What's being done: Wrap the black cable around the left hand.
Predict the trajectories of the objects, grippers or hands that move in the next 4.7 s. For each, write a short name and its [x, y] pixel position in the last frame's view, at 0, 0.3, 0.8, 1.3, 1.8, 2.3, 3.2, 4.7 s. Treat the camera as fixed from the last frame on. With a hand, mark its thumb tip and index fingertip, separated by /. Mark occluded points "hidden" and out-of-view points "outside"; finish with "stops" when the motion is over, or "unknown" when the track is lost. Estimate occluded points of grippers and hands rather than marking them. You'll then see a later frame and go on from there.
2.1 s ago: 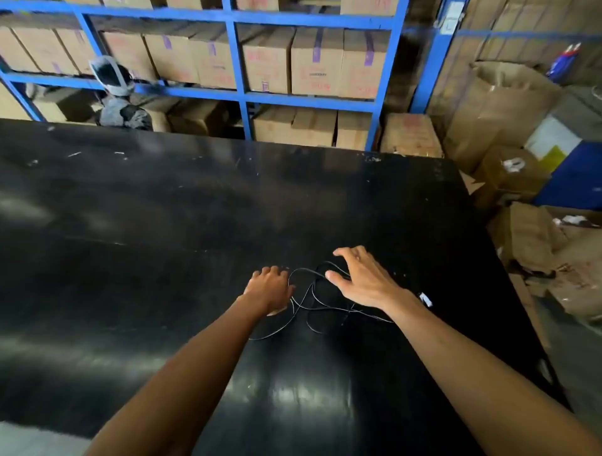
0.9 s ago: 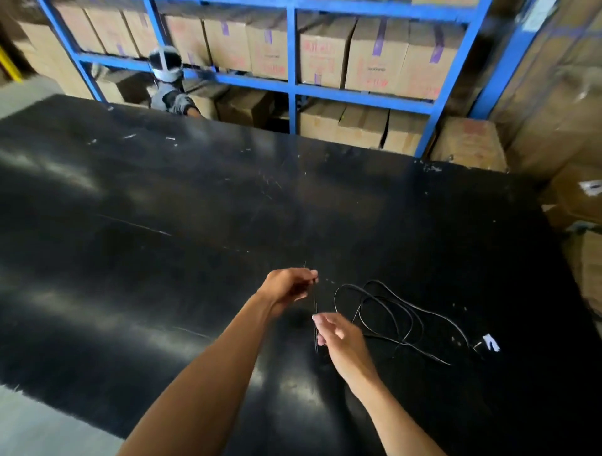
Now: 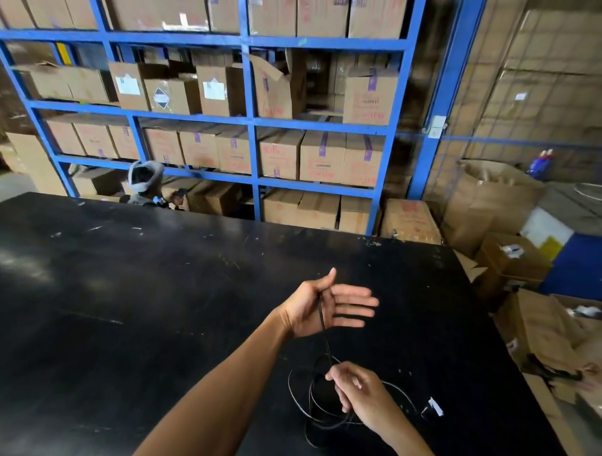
black cable: [327, 381] [332, 357] [359, 347] [322, 307] [352, 348] [309, 296] [294, 278] [298, 327]
left hand: [338, 272]/[365, 295] [320, 231]/[359, 258] [316, 258]/[337, 276] [296, 218]/[327, 218] [300, 274]/[325, 295] [284, 217]/[316, 218] [265, 222]/[294, 222] [306, 274]/[332, 301]
right hand: [332, 370]/[328, 383] [337, 344]/[343, 372] [354, 270]/[348, 284] [325, 328]/[315, 357] [331, 268]/[347, 277] [308, 327]/[291, 341] [305, 316]/[293, 322] [324, 272]/[344, 291]

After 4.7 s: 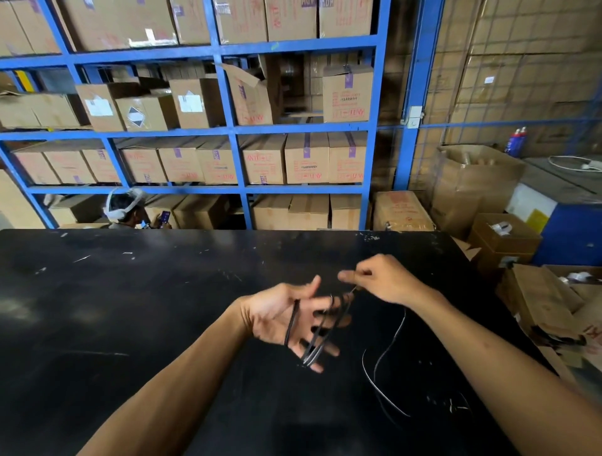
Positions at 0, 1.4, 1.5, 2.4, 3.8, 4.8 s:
black cable: [320, 334] [308, 277] [303, 261] [298, 283] [303, 269] [330, 348]
left hand: [322, 279]/[352, 302] [286, 241]/[318, 251] [278, 230]/[312, 231] [278, 247]/[294, 268] [279, 238]/[307, 246] [335, 294]/[355, 330]
right hand: [338, 274]/[360, 290] [337, 279]/[327, 288] [332, 302]/[320, 309] [336, 290]/[337, 294] [334, 289]/[343, 314] [341, 279]/[354, 281]

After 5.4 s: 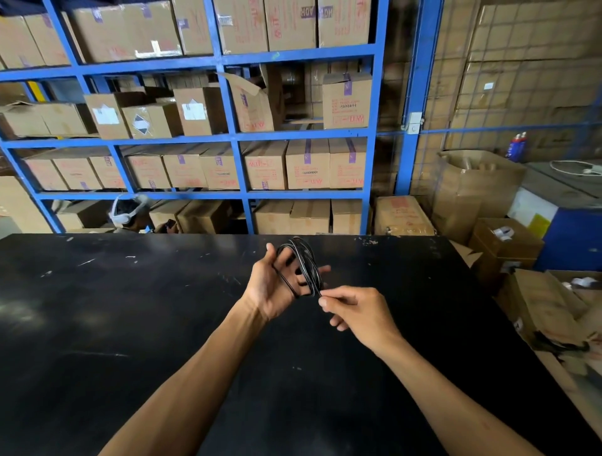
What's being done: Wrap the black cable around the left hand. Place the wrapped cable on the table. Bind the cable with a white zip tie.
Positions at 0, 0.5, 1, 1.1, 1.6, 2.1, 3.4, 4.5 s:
black cable: [304, 267] [306, 271] [306, 275] [306, 276] [333, 306] [335, 330] [367, 376] [395, 388]
white zip tie: hidden hidden hidden hidden hidden hidden [421, 364] [406, 351]
left hand: [276, 243]/[313, 246] [278, 244]/[290, 278] [286, 255]/[290, 288] [286, 256]/[290, 290] [312, 270]/[315, 283] [334, 298]/[343, 294] [360, 352]/[364, 352] [394, 359]/[398, 356]
right hand: [323, 302]/[319, 295] [332, 294]/[332, 290] [331, 280]/[334, 272] [332, 281]/[335, 272] [351, 285]/[343, 274] [344, 302]/[353, 298] [426, 369]/[418, 365] [411, 352]/[410, 346]

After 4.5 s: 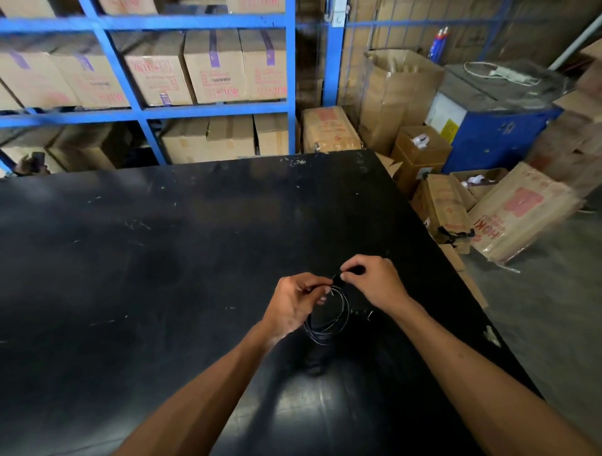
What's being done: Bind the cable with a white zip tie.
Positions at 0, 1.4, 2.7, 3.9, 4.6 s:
black cable: [326, 315] [310, 312] [320, 268] [330, 287] [314, 283]
white zip tie: [337, 275] hidden [330, 238] [344, 268] [322, 270]
left hand: [324, 288]/[329, 284] [307, 279]/[316, 278] [319, 275]/[319, 277] [316, 321]/[316, 306] [300, 302]/[302, 296]
right hand: [341, 276]/[340, 270] [314, 298]/[317, 285] [328, 256]/[326, 268] [343, 280]/[333, 290] [385, 325]/[372, 311]

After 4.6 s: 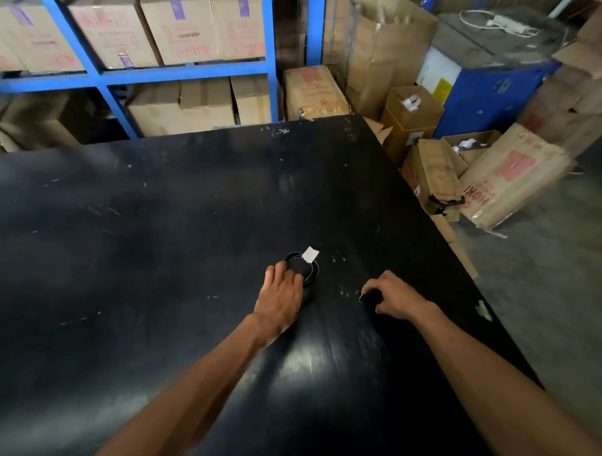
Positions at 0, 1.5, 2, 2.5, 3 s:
black cable: [301, 269] [296, 277] [295, 274] [295, 279] [314, 290]
white zip tie: [309, 255] hidden hidden [287, 247] [307, 268]
white zip tie: [362, 296] [304, 276] [304, 268] [312, 287] [331, 293]
left hand: [287, 291]/[288, 283] [299, 289]/[295, 283] [294, 289]/[307, 295] [283, 273]/[285, 273] [297, 300]/[303, 292]
right hand: [377, 309]/[364, 294] [317, 285]/[312, 277] [309, 279]/[304, 272] [324, 287]/[316, 286] [329, 292]/[333, 280]

